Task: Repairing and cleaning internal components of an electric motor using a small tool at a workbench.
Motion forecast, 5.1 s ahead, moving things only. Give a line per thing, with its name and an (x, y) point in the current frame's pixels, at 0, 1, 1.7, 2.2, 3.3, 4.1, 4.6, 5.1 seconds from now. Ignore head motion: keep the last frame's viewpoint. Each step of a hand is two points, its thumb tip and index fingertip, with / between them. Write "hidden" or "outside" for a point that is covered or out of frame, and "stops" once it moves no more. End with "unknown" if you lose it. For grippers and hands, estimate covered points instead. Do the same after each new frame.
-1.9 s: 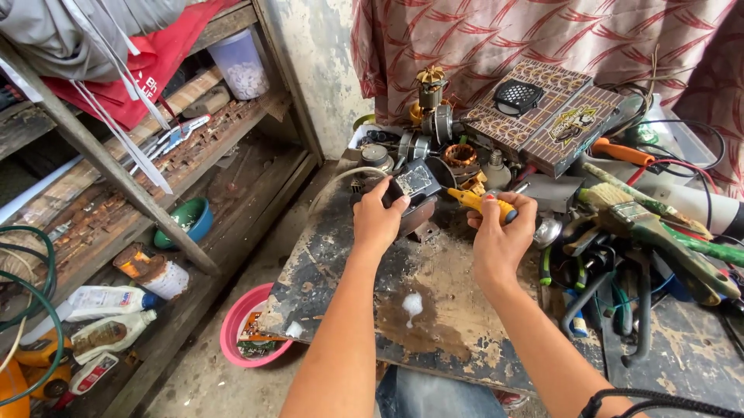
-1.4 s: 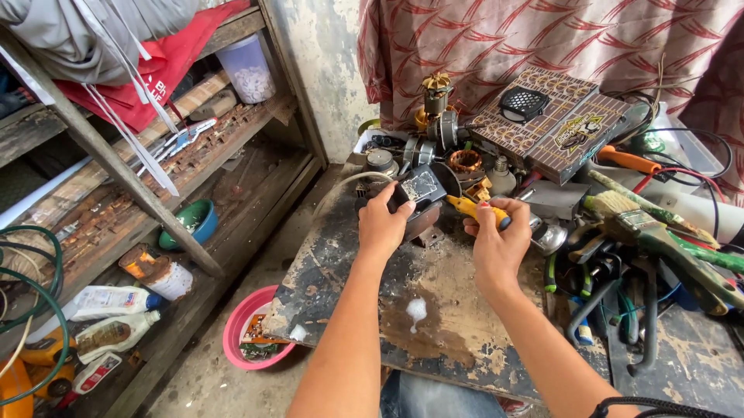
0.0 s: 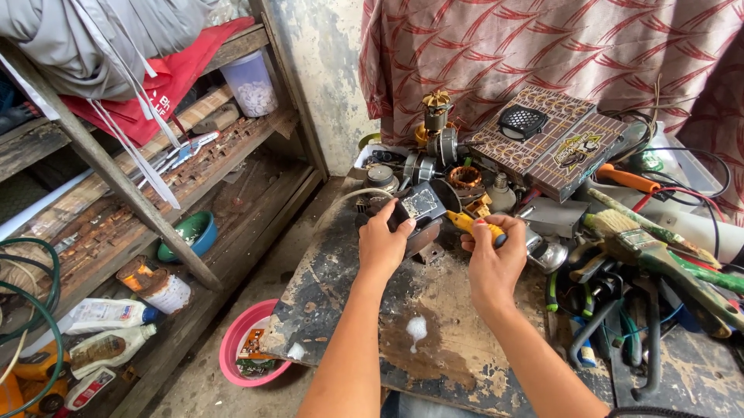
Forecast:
left hand: (412, 223)/(395, 203) (412, 222)/(394, 203) (413, 222)/(394, 203) (413, 222)/(396, 202) (422, 211)/(404, 194) stops
right hand: (480, 221)/(487, 220) (486, 225)/(492, 223) (478, 218)/(483, 217) (453, 243)/(458, 229) (469, 227)/(471, 218) (463, 225)/(466, 216) (464, 231)/(470, 221) (470, 240)/(474, 230)

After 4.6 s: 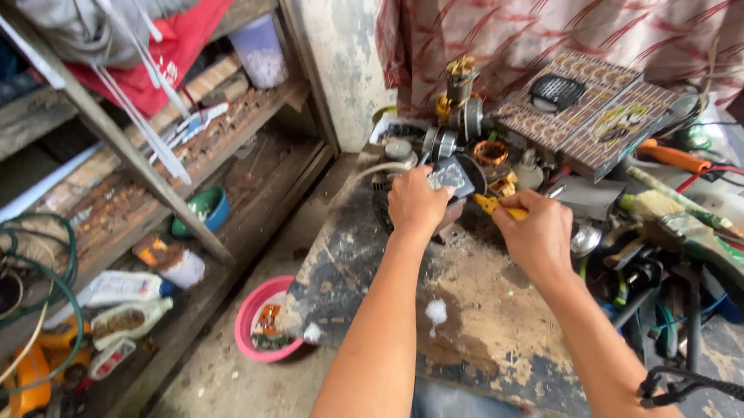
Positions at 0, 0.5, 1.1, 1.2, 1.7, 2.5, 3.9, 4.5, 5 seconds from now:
right hand: (491, 214)/(498, 204) (497, 223)/(502, 213) (492, 221)/(497, 208) (493, 214)/(496, 201) (488, 216)/(492, 205) (489, 226)/(493, 215) (484, 219)/(488, 209) (479, 222)/(484, 213) (480, 211)/(485, 202)

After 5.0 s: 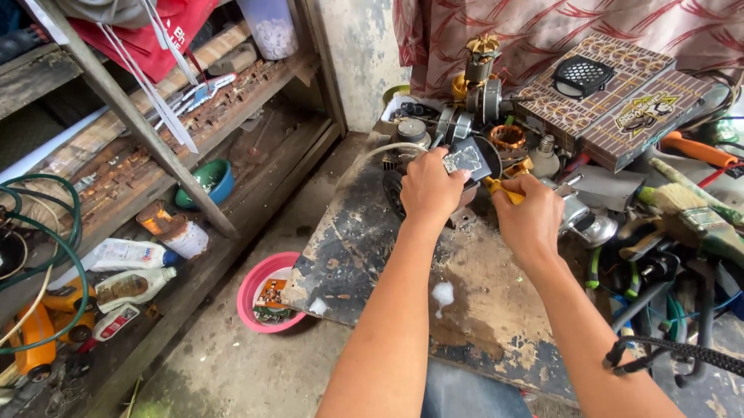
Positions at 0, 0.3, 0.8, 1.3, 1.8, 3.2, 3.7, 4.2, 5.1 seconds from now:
yellow-handled screwdriver: (499, 189) (505, 204) (506, 204) (507, 209) (506, 202) (503, 195) (503, 192) (501, 190) (505, 197)
right hand: (496, 195)/(502, 185) (502, 215)/(509, 203) (504, 215)/(510, 205) (503, 218)/(507, 208) (503, 214)/(508, 202) (501, 202)/(504, 190) (500, 201)/(503, 190) (497, 198)/(502, 188) (505, 203)/(509, 195)

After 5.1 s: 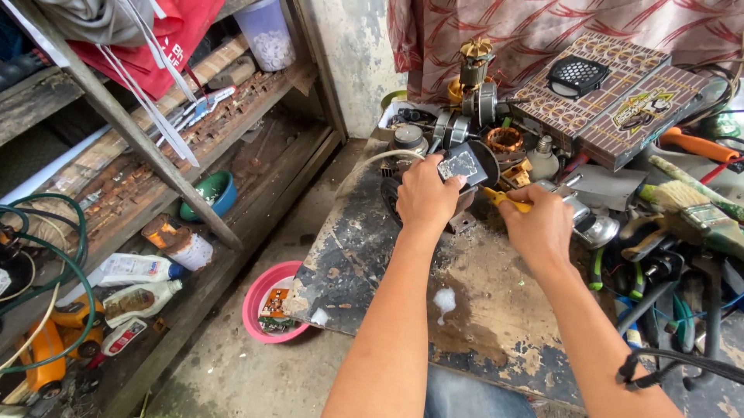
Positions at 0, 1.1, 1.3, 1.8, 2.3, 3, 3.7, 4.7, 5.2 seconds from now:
yellow-handled screwdriver: (503, 201) (465, 134) (465, 135) (488, 172) (475, 156) (484, 142) (471, 148) (473, 151) (486, 172)
right hand: (503, 207)/(507, 198) (465, 145)/(473, 136) (466, 152)/(471, 136) (486, 187)/(496, 176) (471, 178)/(472, 155) (473, 160)/(480, 151) (474, 163)/(477, 149) (473, 168)/(478, 152) (485, 188)/(491, 175)

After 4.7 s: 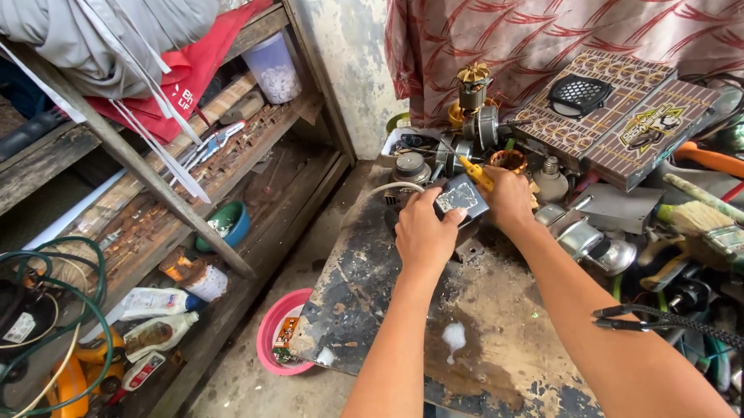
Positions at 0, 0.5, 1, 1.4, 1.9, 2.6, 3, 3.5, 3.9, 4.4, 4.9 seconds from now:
yellow-handled screwdriver: (477, 173) (491, 193) (504, 180) (516, 215) (528, 198) (536, 238) (502, 262) (515, 263) (518, 266) (529, 258) (520, 238)
right hand: (478, 190)/(482, 173) (492, 209)/(496, 196) (499, 195)/(509, 186) (526, 221)/(517, 219) (538, 202)/(567, 183) (548, 224)/(566, 224) (498, 256)/(511, 252) (512, 254)/(523, 254) (518, 258)/(527, 259) (528, 250)/(537, 251) (517, 230)/(531, 225)

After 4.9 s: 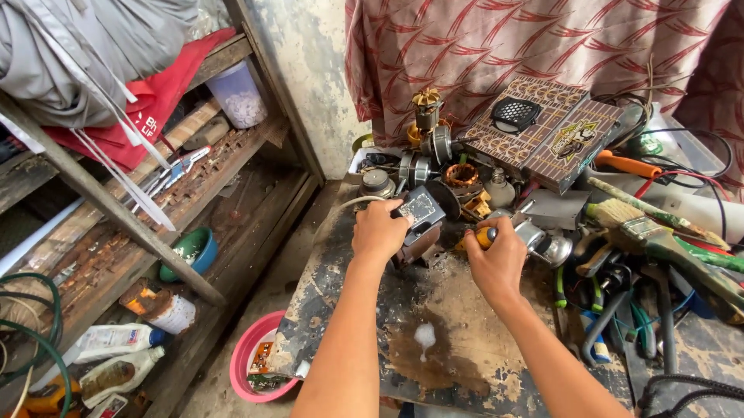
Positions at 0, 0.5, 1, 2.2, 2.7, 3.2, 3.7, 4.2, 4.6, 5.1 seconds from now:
yellow-handled screwdriver: (473, 240) (466, 240) (463, 244) (467, 253) (473, 253) (463, 273) (468, 275) (469, 281) (464, 285) (464, 285)
rusty electric motor with black box and disc: (415, 231) (414, 232) (416, 232) (416, 233) (417, 233) (410, 229) (412, 226) (399, 238) (401, 234) (397, 239)
left hand: (407, 218)/(397, 203) (408, 217)/(399, 203) (406, 216)/(397, 203) (408, 217)/(400, 203) (408, 217)/(398, 203) (434, 201)/(409, 201) (438, 212)/(413, 199) (403, 247)/(401, 215) (403, 238)/(371, 198) (389, 248)/(372, 205)
right hand: (470, 233)/(482, 228) (460, 237)/(470, 232) (447, 252)/(463, 242) (464, 252)/(466, 247) (479, 254)/(482, 248) (466, 289)/(467, 272) (476, 294)/(475, 276) (478, 295)/(476, 273) (444, 208)/(458, 209) (443, 223)/(459, 223)

